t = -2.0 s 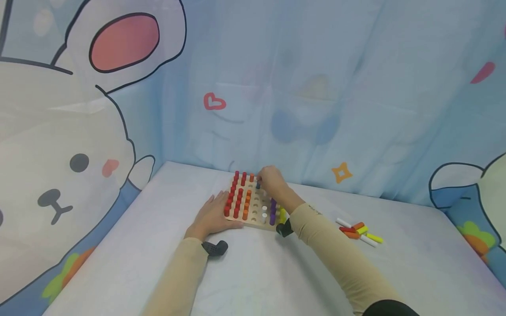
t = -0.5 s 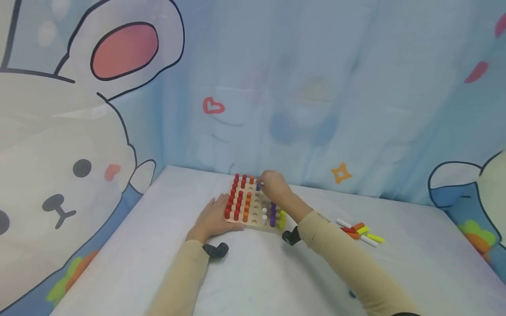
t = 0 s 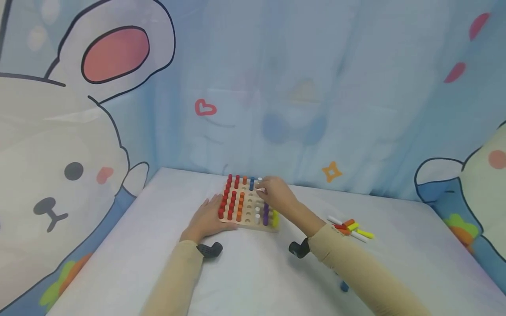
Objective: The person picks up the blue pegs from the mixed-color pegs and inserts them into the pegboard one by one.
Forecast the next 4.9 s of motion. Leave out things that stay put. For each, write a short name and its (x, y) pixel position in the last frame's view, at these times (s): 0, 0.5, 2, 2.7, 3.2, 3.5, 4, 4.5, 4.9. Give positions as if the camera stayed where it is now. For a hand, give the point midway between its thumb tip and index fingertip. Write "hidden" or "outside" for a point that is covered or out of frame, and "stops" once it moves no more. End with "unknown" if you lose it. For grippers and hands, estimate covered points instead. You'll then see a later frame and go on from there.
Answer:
blue wooden peg: hidden hidden (339, 248) (336, 246) (330, 242) (323, 238) (311, 231) stops
right hand: (271, 190) (300, 198) (347, 244) (344, 246) (339, 243) (332, 239) (321, 232) stops

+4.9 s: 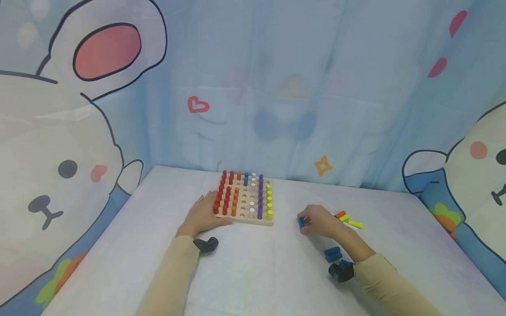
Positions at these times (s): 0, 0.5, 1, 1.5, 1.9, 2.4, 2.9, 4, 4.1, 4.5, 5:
blue wooden peg: (301, 223) (299, 220) (296, 217) (295, 213) (294, 211) (293, 210) (293, 209) (292, 213) stops
right hand: (311, 223) (309, 219) (307, 216) (305, 213) (304, 212) (302, 210) (302, 210) (304, 210) (303, 209) stops

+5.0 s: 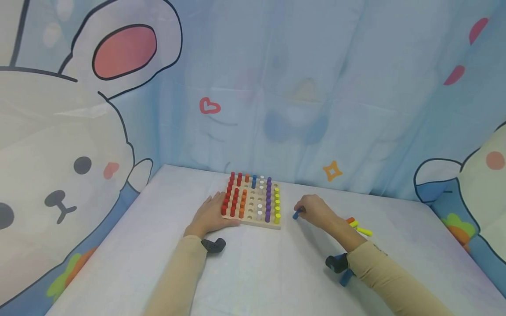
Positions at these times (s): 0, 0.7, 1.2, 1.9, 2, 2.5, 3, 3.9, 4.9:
blue wooden peg: (297, 214) (297, 213) (296, 210) (291, 201) (291, 199) (286, 193) (281, 188) (269, 184) (257, 186)
right hand: (310, 211) (307, 211) (307, 207) (305, 198) (304, 197) (299, 191) (294, 186) (283, 183) (272, 184)

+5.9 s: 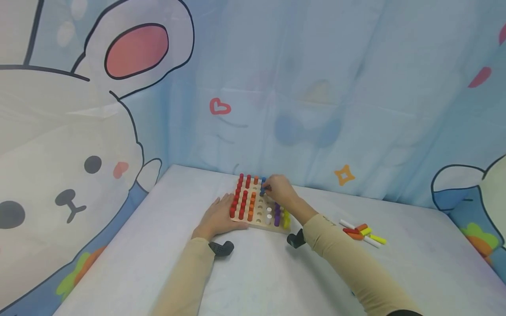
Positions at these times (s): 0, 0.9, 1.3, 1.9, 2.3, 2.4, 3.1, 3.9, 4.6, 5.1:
right hand: (278, 188) (275, 189) (275, 189) (277, 192) (281, 190) (283, 190) (310, 199) (357, 228) (391, 262) (390, 282)

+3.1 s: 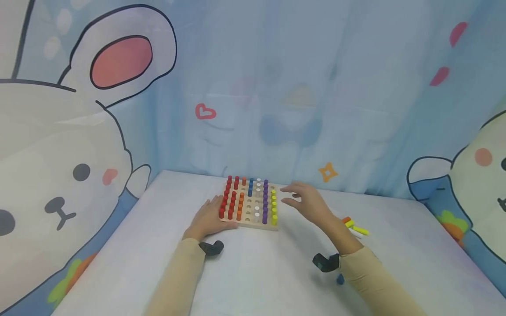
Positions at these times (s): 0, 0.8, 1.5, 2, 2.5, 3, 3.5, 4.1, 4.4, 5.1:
blue wooden peg: hidden (356, 271) (356, 271) (356, 271) (356, 270) (356, 270) (356, 266) (355, 261) (353, 254) (342, 242)
right hand: (295, 195) (339, 219) (372, 249) (372, 268) (370, 272) (369, 271) (371, 268) (369, 263) (367, 253) (356, 242)

